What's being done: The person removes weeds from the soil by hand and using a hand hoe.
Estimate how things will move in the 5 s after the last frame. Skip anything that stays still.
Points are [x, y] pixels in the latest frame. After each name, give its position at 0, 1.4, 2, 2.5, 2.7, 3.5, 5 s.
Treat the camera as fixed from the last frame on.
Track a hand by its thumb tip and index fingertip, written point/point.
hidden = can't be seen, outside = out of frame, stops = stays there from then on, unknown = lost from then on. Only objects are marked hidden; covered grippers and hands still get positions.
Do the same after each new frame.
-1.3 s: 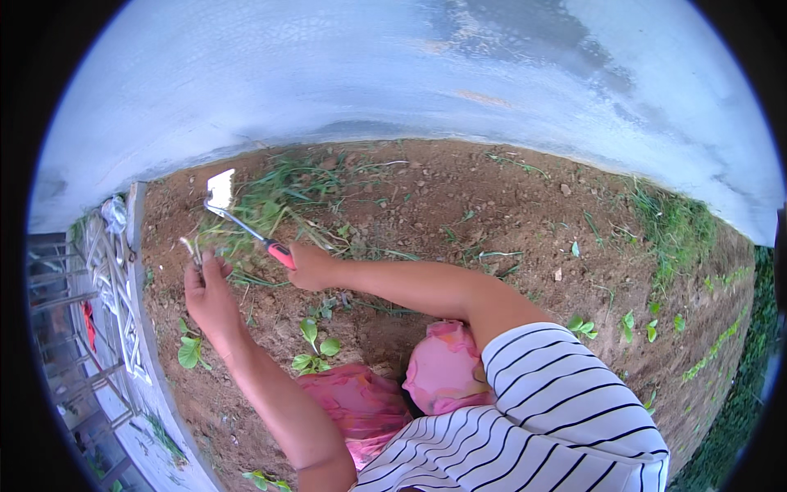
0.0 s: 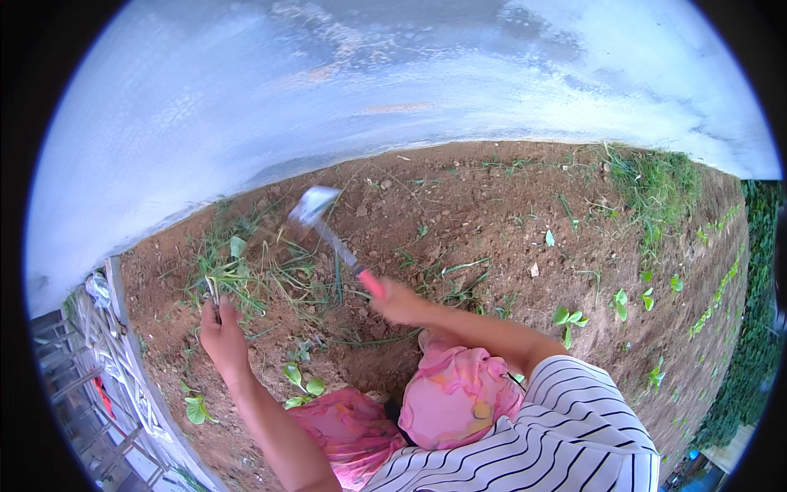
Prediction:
hand hoe with red handle: [337, 245] [248, 250] [294, 263] [480, 180] [309, 272] [398, 283] [339, 321]
small bunch of green onions: [214, 292] [185, 349] [173, 358] [166, 329] [168, 333] [183, 320] [178, 330]
pile of pulled green weeds: [252, 264] [223, 271] [283, 266] [459, 169] [466, 173] stops
left hand: [220, 301]/[225, 305] [195, 356]/[202, 365] [183, 361]/[191, 369] [179, 335]/[191, 341] [180, 339]/[190, 343] [192, 324]/[198, 329] [186, 337]/[193, 340]
right hand: [377, 297]/[382, 292] [256, 295]/[261, 298] [372, 249]/[361, 244] [512, 247]/[513, 229] [363, 304]/[369, 300] [461, 303]/[465, 290] [400, 318]/[401, 304]

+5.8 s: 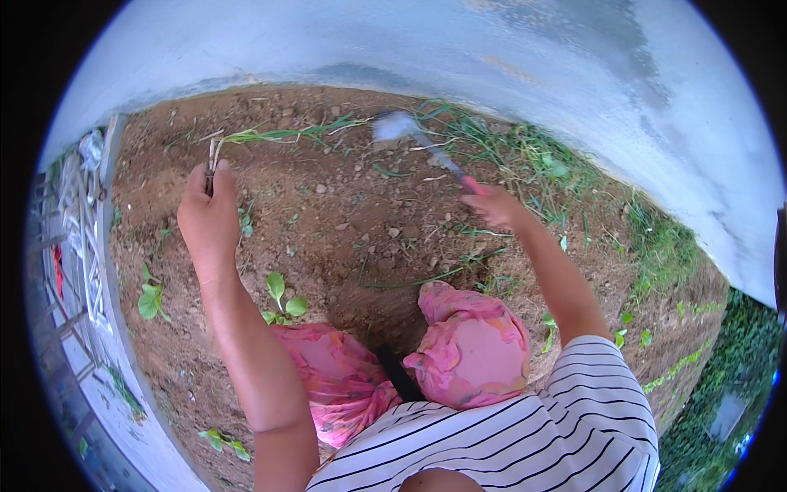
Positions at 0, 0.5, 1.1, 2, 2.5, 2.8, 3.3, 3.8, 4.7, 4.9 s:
hand hoe with red handle: [434, 151] [634, 227] [526, 223] [508, 179] [583, 213] [497, 192] [580, 202] [424, 190] [236, 166] [212, 172]
small bunch of green onions: [221, 144] [273, 133] [265, 137] [271, 135] [286, 137] [273, 143] [282, 140] [210, 123] [264, 238] [289, 246]
pile of pulled green weeds: [523, 157] [666, 252] [663, 243] [663, 243] [663, 243] [663, 243] [663, 243] [663, 243] hidden hidden
left hand: [222, 166]/[220, 182] [266, 161]/[259, 179] [263, 159]/[256, 178] [267, 159]/[261, 175] [285, 163]/[277, 177] [266, 168]/[260, 182] [278, 165]/[273, 178] [220, 166]/[216, 160] [303, 291]/[296, 285] [339, 306]/[331, 298]
right hand: [470, 202]/[474, 203] [610, 245]/[608, 255] [533, 278]/[536, 275] [527, 228]/[526, 236] [555, 242]/[554, 254] [512, 237]/[507, 252] [584, 239]/[574, 255] [463, 237]/[472, 240] [277, 176]/[294, 174] [250, 175]/[268, 171]

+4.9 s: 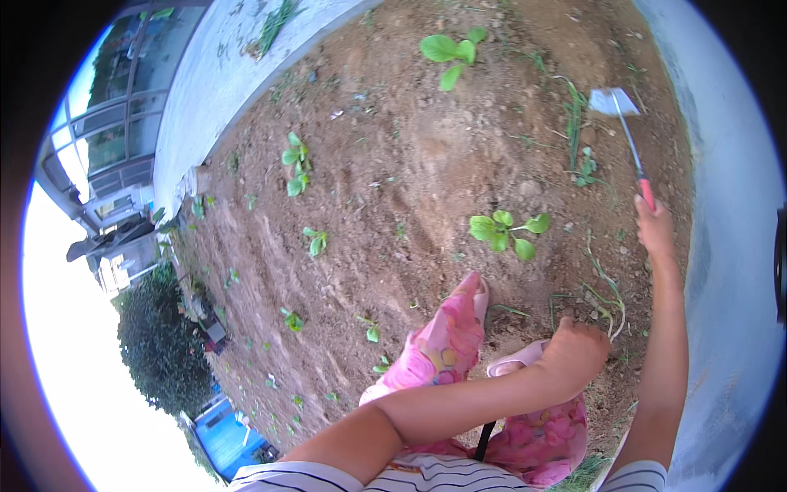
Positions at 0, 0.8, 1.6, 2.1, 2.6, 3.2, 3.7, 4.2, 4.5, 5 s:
hand hoe with red handle: [631, 145] outside outside [672, 146] hidden outside hidden hidden hidden hidden
small bunch of green onions: [616, 304] [313, 309] [264, 387] [241, 339] [186, 271] [145, 80] hidden hidden hidden hidden
left hand: [584, 359]/[588, 350] [309, 357]/[313, 356] [265, 402]/[272, 406] [245, 372]/[251, 372] [181, 295]/[188, 291] [135, 110]/[134, 104] [151, 123]/[157, 127] [151, 79]/[157, 84] [151, 77]/[159, 81] [135, 92]/[142, 93]
right hand: [638, 200]/[641, 216] outside unknown

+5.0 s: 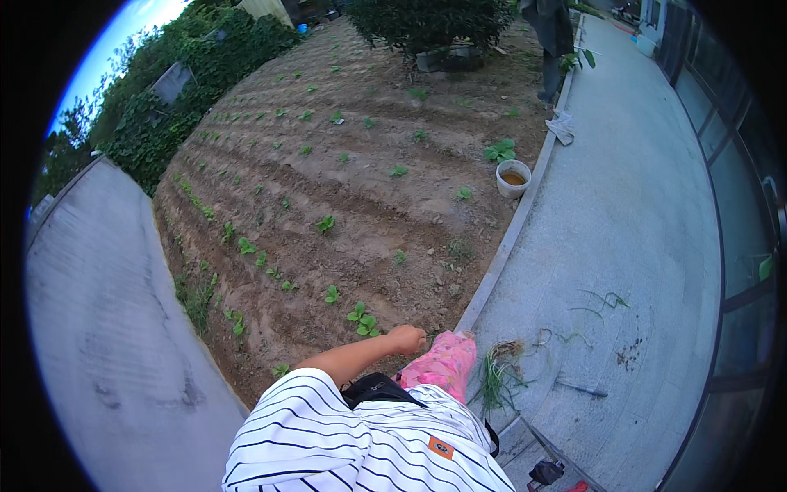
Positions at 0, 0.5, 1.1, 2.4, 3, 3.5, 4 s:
hand hoe with red handle: hidden hidden hidden [612, 323] [658, 280] [658, 273] [653, 191]
left hand: [424, 344]/[420, 343] [363, 381]/[356, 387] [370, 390]/[369, 390] [482, 242]/[475, 256] [514, 244]/[507, 253] [562, 168]/[559, 175] [614, 262]/[618, 272]
right hand: [504, 442]/[500, 450] [497, 413]/[496, 422] [530, 440]/[526, 449] [616, 347]/[617, 353] [655, 293]/[654, 297] [661, 286]/[662, 294] [662, 197]/[664, 197]

